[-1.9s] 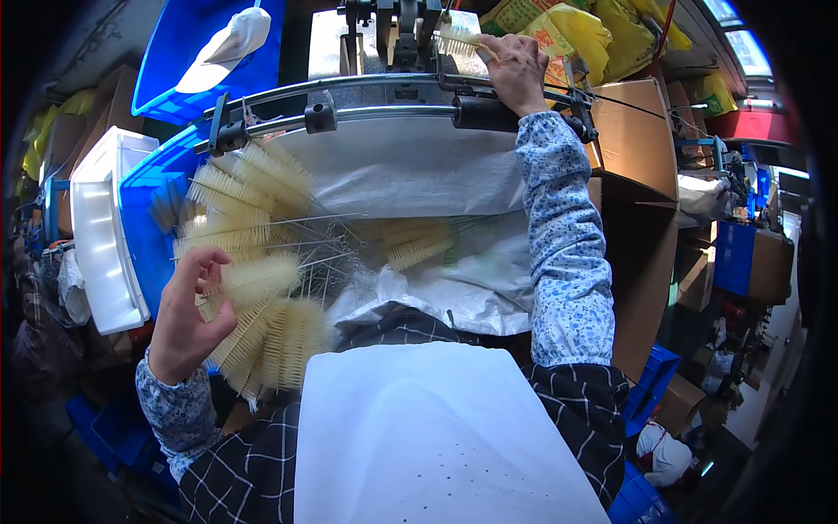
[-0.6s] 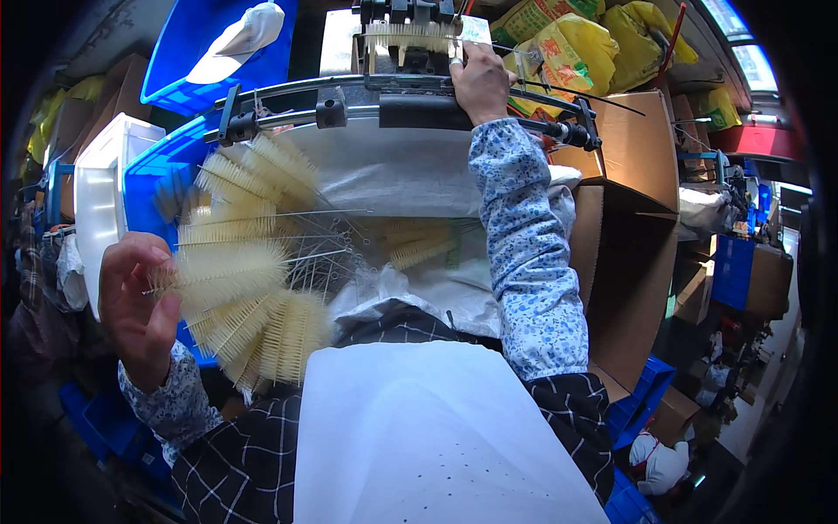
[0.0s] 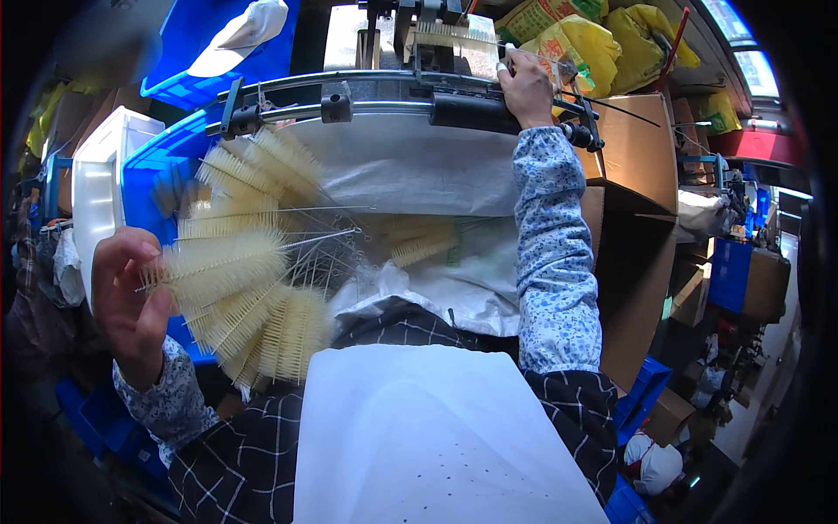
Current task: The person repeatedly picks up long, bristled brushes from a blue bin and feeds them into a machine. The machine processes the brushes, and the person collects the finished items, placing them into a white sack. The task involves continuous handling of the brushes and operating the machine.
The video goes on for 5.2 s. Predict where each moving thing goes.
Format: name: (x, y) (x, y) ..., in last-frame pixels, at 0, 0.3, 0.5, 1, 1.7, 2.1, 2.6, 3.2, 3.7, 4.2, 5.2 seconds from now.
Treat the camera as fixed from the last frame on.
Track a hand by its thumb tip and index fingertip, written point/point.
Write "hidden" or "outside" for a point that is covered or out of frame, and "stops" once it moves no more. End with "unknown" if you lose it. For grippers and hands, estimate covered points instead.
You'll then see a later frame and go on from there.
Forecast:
cream bottle brush: (466, 38) (509, 48) (513, 49) (481, 106) (408, 244) stops
cream bottle brush: (233, 266) (246, 260) (252, 261) (360, 254) (482, 48) (479, 41) (499, 46) (423, 33) (435, 35) (508, 47) (401, 224)
cream bottle brush: hidden hidden hidden hidden (239, 234) (226, 268) (233, 266) (234, 268) (235, 272) (238, 250) (481, 50)
left hand: (164, 300)/(144, 248) (173, 297)/(158, 239) (179, 299)/(170, 240) (319, 277)/(335, 216) (191, 264)/(186, 225) (166, 297)/(151, 256) (176, 301)/(159, 257) (178, 304)/(162, 261) (178, 308)/(161, 267) (178, 284)/(160, 239) (207, 248)/(200, 205)
right hand: (500, 66)/(509, 51) (551, 62)/(553, 51) (569, 73)/(564, 66) (388, 251)/(365, 229) (493, 59)/(492, 50) (491, 53)/(484, 38) (527, 74)/(540, 55) (460, 59)/(470, 43) (472, 62)/(480, 46) (554, 62)/(555, 55) (499, 63)/(496, 50)

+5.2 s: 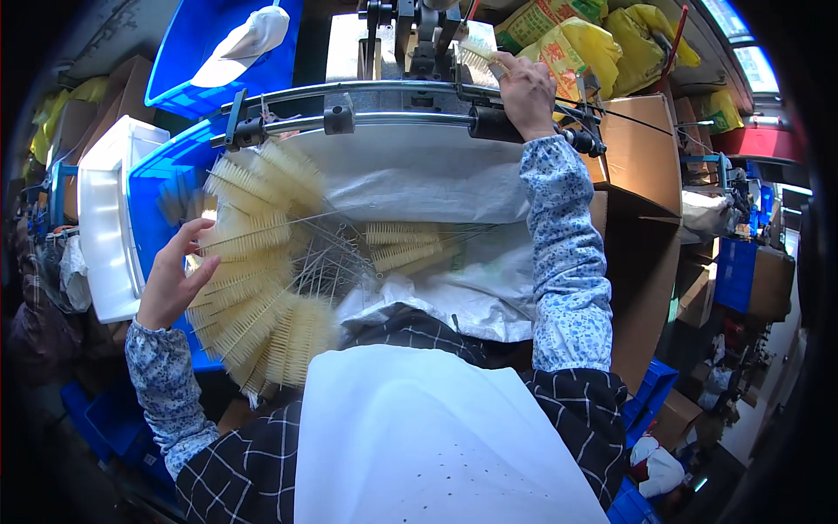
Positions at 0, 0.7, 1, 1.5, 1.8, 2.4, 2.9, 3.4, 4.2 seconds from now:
cream bottle brush: (482, 58) (481, 48) (497, 52) (436, 40) (398, 40) (502, 50) (514, 122) (417, 260) (417, 260)
cream bottle brush: (249, 234) (244, 237) (247, 251) (246, 254) (252, 252) (244, 245) (311, 222) (479, 66) (475, 55)
cream bottle brush: hidden hidden hidden hidden hidden hidden hidden (254, 273) (221, 263)
left hand: (215, 258)/(207, 216) (183, 261)/(172, 231) (195, 285)/(171, 241) (188, 293)/(164, 248) (199, 292)/(173, 244) (186, 279)/(167, 235) (240, 240)/(232, 198) (240, 293)/(235, 252) (173, 290)/(167, 266)
right hand: (500, 70)/(496, 57) (497, 63)/(495, 40) (527, 80)/(537, 60) (482, 66)/(490, 49) (438, 64)/(449, 44) (535, 72)/(537, 59) (578, 151)/(572, 117) (490, 89)/(488, 73) (497, 68)/(491, 54)

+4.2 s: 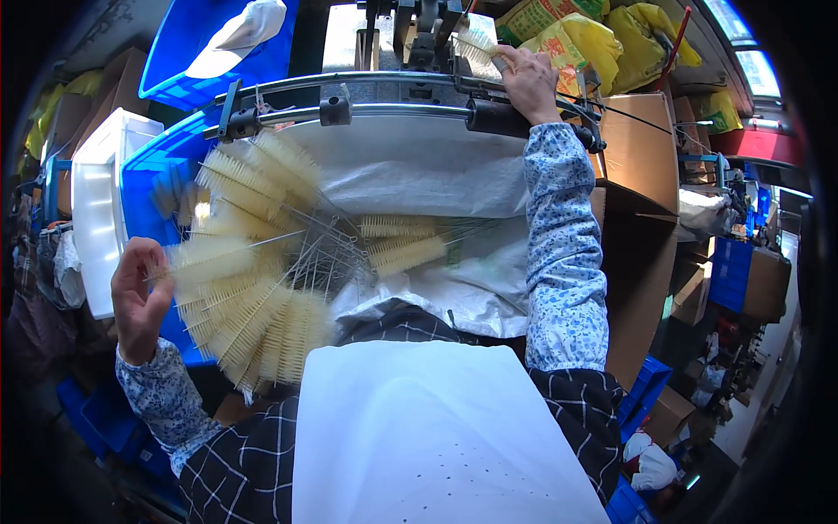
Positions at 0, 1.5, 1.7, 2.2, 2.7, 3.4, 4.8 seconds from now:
cream bottle brush: (477, 48) (402, 29) (436, 32) (506, 43) (477, 97) (408, 237) (408, 237)
cream bottle brush: (213, 258) (195, 269) (192, 269) (252, 242) (381, 241) (482, 51) (441, 32)
cream bottle brush: hidden hidden hidden hidden hidden (256, 303) (217, 300)
left hand: (165, 286)/(158, 262) (140, 304)/(122, 270) (137, 306)/(120, 271) (176, 275)/(165, 228) (322, 261)/(320, 233) (235, 341)/(227, 300) (150, 317)/(130, 279)
right hand: (499, 61)/(493, 48) (445, 55)/(456, 36) (480, 59)/(487, 42) (558, 61)/(559, 53) (418, 242)/(395, 223) (500, 61)/(498, 49) (484, 58)/(494, 42)

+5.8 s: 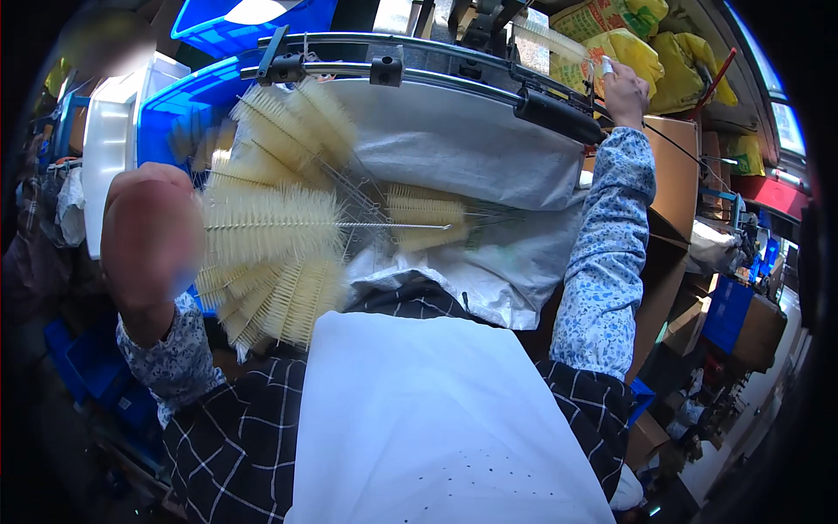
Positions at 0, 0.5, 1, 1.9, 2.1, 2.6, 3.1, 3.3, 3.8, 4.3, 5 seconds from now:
cream bottle brush: (557, 42) (461, 176) (450, 235) stops
cream bottle brush: (272, 225) (379, 223) (542, 51) (536, 34) (552, 43) (530, 31) (475, 11) (472, 6) (548, 39) (554, 44) (661, 102)
cream bottle brush: hidden hidden (307, 296) (311, 295) (306, 287) (239, 261) (243, 261) (267, 260) (254, 256) (250, 263) (254, 244)
left hand: (184, 239)/(169, 196) (310, 232)/(310, 194) (306, 351)/(294, 287) (300, 343)/(305, 306) (276, 333)/(285, 304) (201, 305)/(181, 262) (202, 305)/(181, 261) (198, 311)/(178, 261) (186, 293)/(169, 254) (182, 301)/(167, 264) (175, 280)/(164, 243)
right hand: (599, 71)/(604, 62) (551, 181)/(541, 139) (558, 66)/(561, 54) (553, 52)/(560, 32) (575, 75)/(594, 58) (562, 66)/(572, 50) (511, 44)/(524, 30) (511, 40)/(524, 25) (581, 75)/(591, 61) (606, 73)/(600, 64) (696, 153)/(700, 150)

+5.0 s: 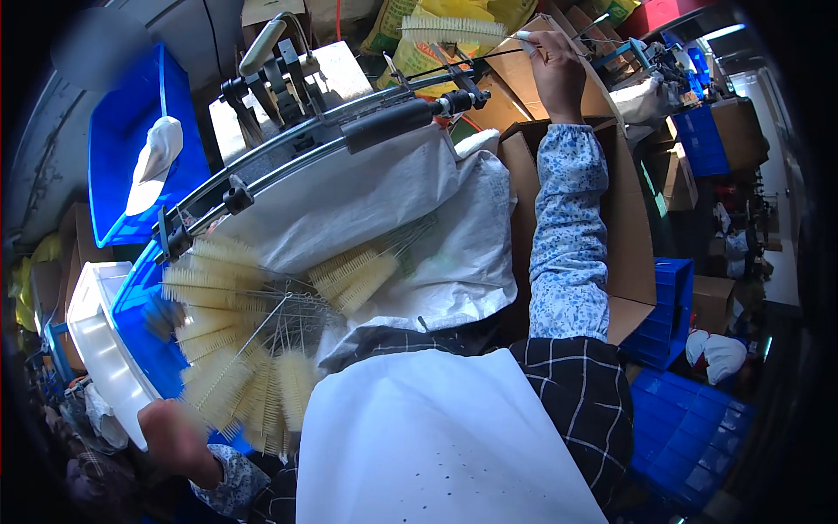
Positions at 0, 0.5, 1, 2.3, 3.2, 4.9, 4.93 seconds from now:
cream bottle brush: (461, 31) (452, 28) (451, 29) (108, 71) (97, 86) (152, 204) (151, 211)
cream bottle brush: (220, 380) (217, 383) (220, 387) (220, 405) (250, 383) (240, 374) (240, 374)
left hand: (183, 427)/(167, 408) (182, 434)/(165, 415) (183, 436)/(166, 416) (194, 437)/(181, 423) (236, 400)/(215, 376) (90, 276)/(86, 263) (97, 273)/(97, 263)
right hand: (527, 43)/(528, 37) (526, 31)/(530, 26) (521, 31)/(528, 26) outside outside (275, 140)/(270, 132) (279, 146)/(272, 140)

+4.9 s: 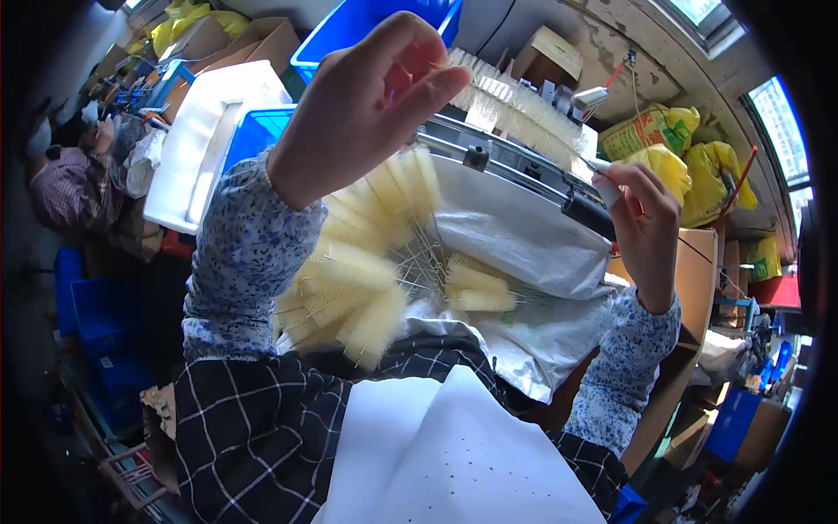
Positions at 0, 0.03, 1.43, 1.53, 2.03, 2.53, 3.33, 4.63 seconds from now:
cream bottle brush: (517, 111) (507, 112) (409, 143) (415, 145) (435, 153) (553, 188) (618, 275) hidden
left hand: (437, 75)/(424, 62) (441, 82)/(427, 75) (366, 42)/(363, 49) (360, 39)/(358, 50) (392, 50)/(387, 59) (521, 260)/(528, 254) (584, 306)/(583, 340) unknown
right hand: (594, 174)/(595, 167) (592, 179)/(592, 171) (453, 266)/(456, 255) (458, 262)/(464, 253) (475, 272)/(478, 268) (527, 286)/(518, 277) (618, 248)/(607, 246) (630, 247)/(625, 238)

